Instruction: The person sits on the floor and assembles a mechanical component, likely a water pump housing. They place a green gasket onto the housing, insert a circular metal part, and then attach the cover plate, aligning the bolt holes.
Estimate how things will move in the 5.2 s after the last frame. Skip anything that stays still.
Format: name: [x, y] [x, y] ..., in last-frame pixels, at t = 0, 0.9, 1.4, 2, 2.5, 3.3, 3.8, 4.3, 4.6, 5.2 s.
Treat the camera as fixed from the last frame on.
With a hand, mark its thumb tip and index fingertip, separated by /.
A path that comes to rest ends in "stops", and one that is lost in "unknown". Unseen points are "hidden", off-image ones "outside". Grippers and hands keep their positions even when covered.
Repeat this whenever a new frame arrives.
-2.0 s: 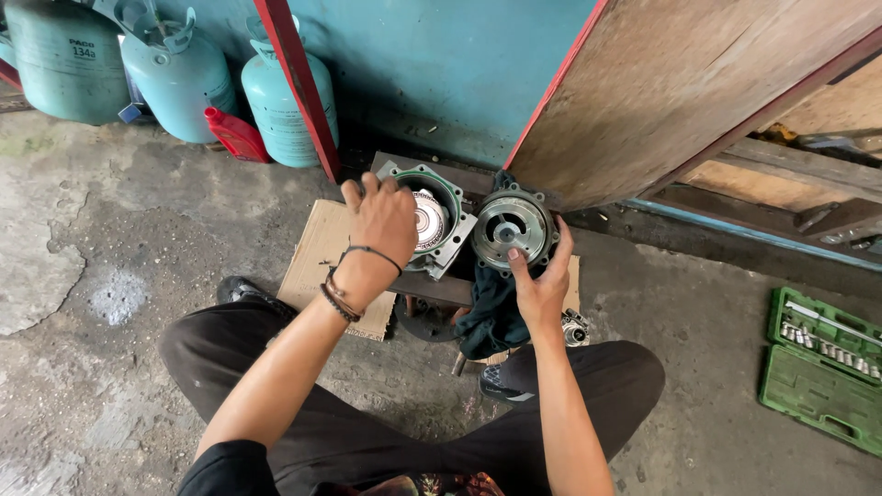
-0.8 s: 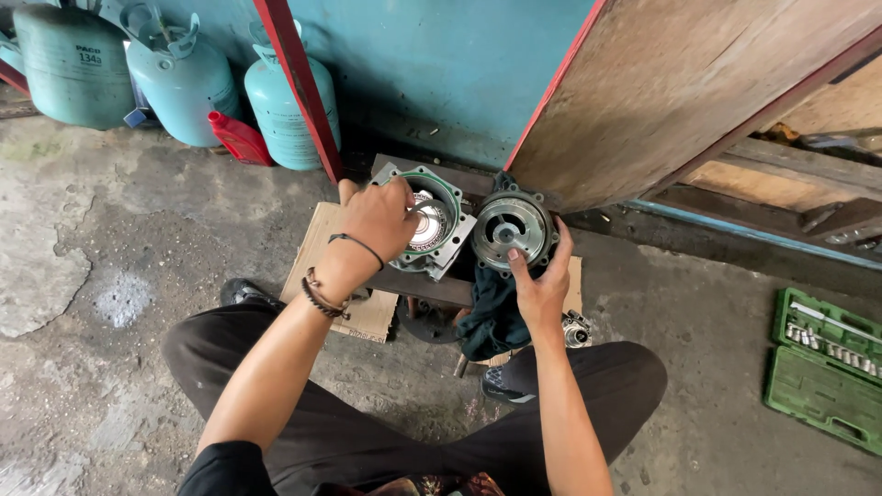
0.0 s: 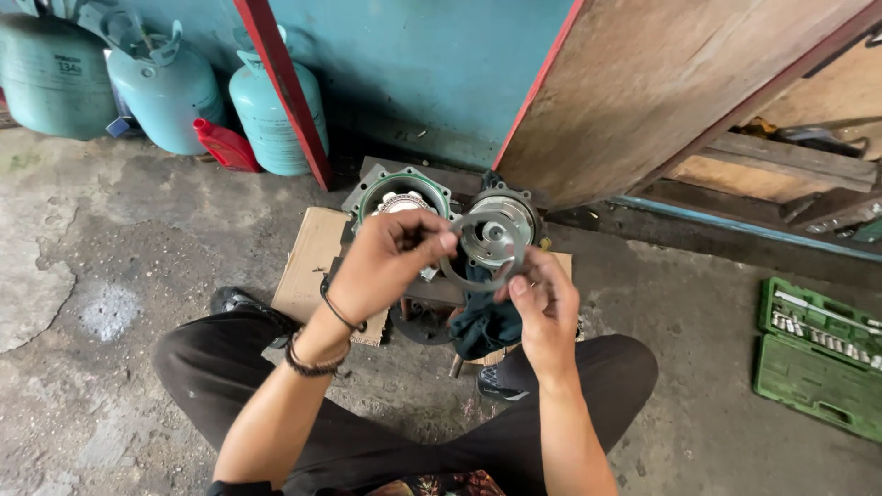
flat metal ring washer: [482, 252] [479, 348] [420, 371] [436, 383] [439, 386] [467, 328] [466, 330] [467, 330] [464, 327] [489, 327]
left hand: [454, 241]/[456, 237] [458, 337]/[466, 335] [416, 337]/[422, 350] [437, 349]/[442, 367] [440, 354]/[445, 372] [437, 298]/[453, 312] [443, 303]/[461, 312] [439, 301]/[455, 311] [436, 300]/[454, 309] [466, 295]/[480, 307]
right hand: [511, 276]/[512, 251] [508, 340]/[498, 337] [519, 263]/[535, 222] [511, 261]/[524, 231] [514, 267]/[501, 213] [484, 355]/[487, 297] [481, 359]/[482, 304] [490, 357]/[493, 320] [494, 348]/[496, 336] [517, 337]/[505, 301]

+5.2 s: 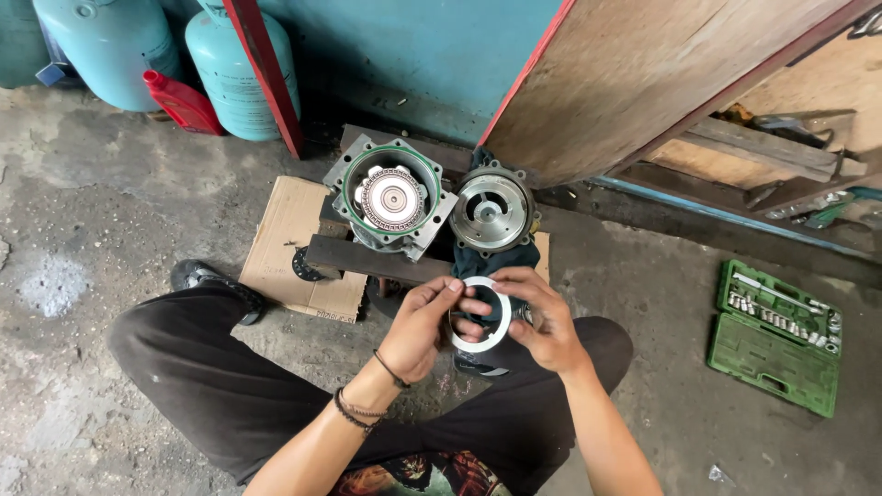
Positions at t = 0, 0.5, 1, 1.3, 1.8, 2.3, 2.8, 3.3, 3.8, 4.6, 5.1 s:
flat metal ring washer: [477, 314] [496, 220] [486, 211] [487, 214] [487, 213] [487, 213] [486, 212] [484, 210] [488, 211] [501, 234] [534, 262]
round metal cover plate with shaft: [492, 209] [492, 209] [492, 209] [492, 209] [492, 209] [492, 209] [492, 209] [492, 209] [484, 210] [492, 222] [518, 253]
left hand: [453, 281]/[467, 293] [463, 251]/[471, 236] [460, 228]/[463, 227] [460, 225]/[454, 215] [463, 232]/[451, 216] [458, 226]/[450, 215] [459, 225]/[451, 213] [457, 224]/[452, 214] [460, 224]/[453, 212] [476, 241]/[473, 221] [494, 264]/[501, 240]
right hand: [507, 324]/[494, 287] [523, 223]/[524, 222] [508, 229]/[516, 224] [506, 232]/[507, 240] [505, 231]/[500, 242] [501, 235]/[502, 252] [507, 218]/[524, 208] [502, 212]/[516, 202] [502, 211]/[521, 190] [517, 233]/[535, 205] [564, 272]/[579, 247]

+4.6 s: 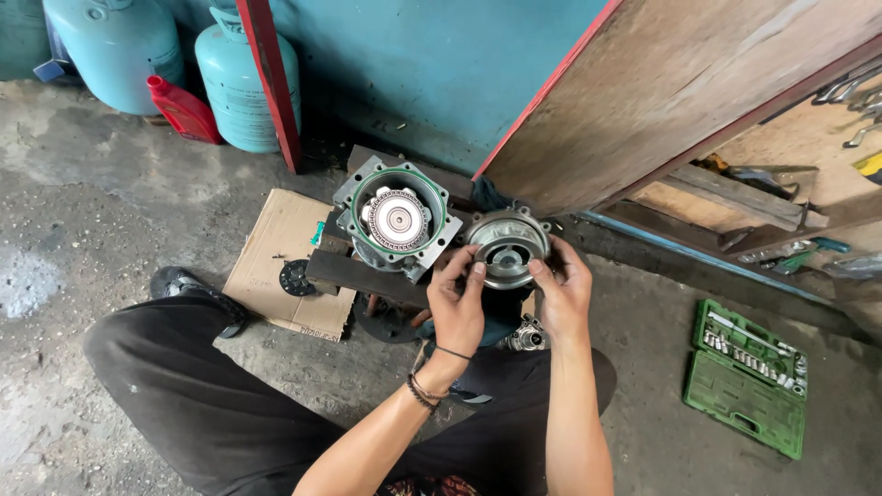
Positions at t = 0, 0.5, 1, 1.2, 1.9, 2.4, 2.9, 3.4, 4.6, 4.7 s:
flat metal ring washer: [507, 260] [541, 289] [509, 303] [504, 304] [507, 307] [485, 317] [483, 319] [497, 313] [492, 321] [492, 322]
round metal cover plate with shaft: [507, 248] [540, 276] [511, 291] [504, 290] [506, 296] [486, 304] [483, 306] [494, 301] [502, 317] [501, 320]
left hand: [484, 265]/[482, 246] [507, 289]/[515, 267] [488, 300]/[483, 278] [481, 301]/[443, 263] [485, 312]/[459, 266] [475, 301]/[440, 279] [468, 298]/[447, 270] [473, 305]/[451, 270] [457, 295]/[467, 278] [458, 296]/[469, 280]
right hand: [522, 260]/[540, 235] [567, 301]/[580, 277] [535, 313]/[563, 285] [524, 312]/[555, 281] [527, 317]/[555, 274] [492, 353]/[531, 279] [489, 353]/[534, 275] [507, 341]/[544, 275] [526, 390]/[551, 286] [521, 395]/[544, 277]

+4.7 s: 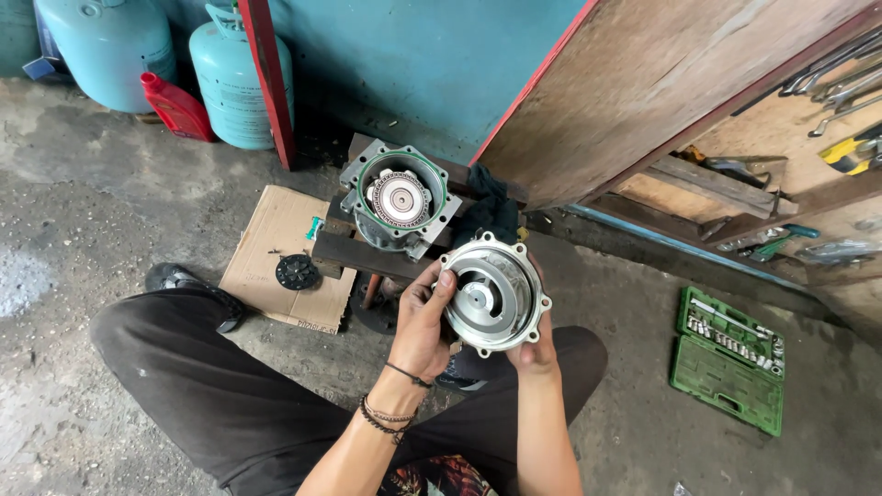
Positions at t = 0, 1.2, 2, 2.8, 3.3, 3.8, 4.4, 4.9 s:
flat metal ring washer: [482, 295] [503, 313] [501, 298] [498, 297] [506, 297] [502, 305] [496, 289] [491, 280]
round metal cover plate with shaft: [491, 295] [508, 318] [503, 310] [499, 310] [504, 314] [499, 322] [496, 305] [491, 295]
left hand: [449, 273]/[459, 260] [474, 279]/[478, 284] [482, 265]/[475, 266] [471, 273]/[473, 262] [424, 250]/[428, 225] [438, 250]/[413, 197] [475, 359]/[478, 314] [465, 329]/[485, 302]
right hand: [512, 355]/[530, 250] [525, 378]/[525, 260] [516, 400]/[508, 312] [569, 425]/[547, 339] [564, 399]/[540, 325] [563, 382]/[536, 315] [554, 368]/[521, 304] [538, 330]/[498, 266]

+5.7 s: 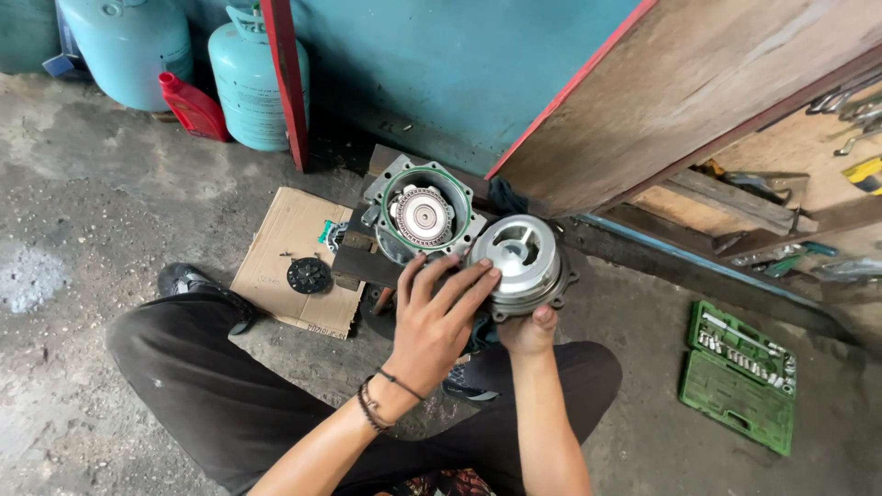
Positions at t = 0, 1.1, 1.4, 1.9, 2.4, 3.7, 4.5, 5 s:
round metal cover plate with shaft: [521, 267] [458, 198] [432, 204] [415, 208] [418, 210] [425, 211] stops
left hand: [471, 293]/[501, 269] [478, 255]/[468, 233] [460, 250]/[452, 235] [457, 247]/[454, 235] [459, 244]/[453, 237] [466, 265]/[371, 198] [463, 262]/[374, 197] [388, 228]/[377, 167]
right hand: [540, 311]/[536, 252] [421, 249]/[456, 153] [410, 256]/[427, 160] [408, 267]/[411, 173] [408, 262]/[410, 170] [424, 259]/[415, 164] [440, 256]/[408, 167] [447, 256]/[408, 170]

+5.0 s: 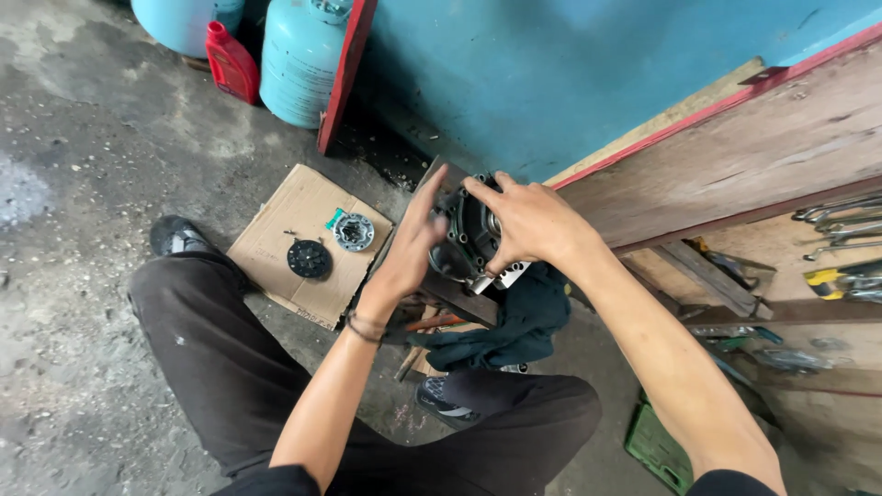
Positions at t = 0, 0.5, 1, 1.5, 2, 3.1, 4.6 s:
round metal cover plate with shaft: [478, 230] [480, 225] [493, 226] stops
left hand: [457, 236]/[450, 172] [468, 211]/[476, 165] [474, 208]/[489, 176] [475, 204]/[491, 183] [480, 215]/[483, 197] [484, 225]/[485, 177] [478, 212]/[496, 181]
right hand: [493, 273]/[471, 181] [499, 273]/[467, 184] [494, 255]/[512, 183] [478, 234]/[497, 184] [482, 240]/[493, 186] [486, 237]/[493, 185] [501, 245]/[482, 193]

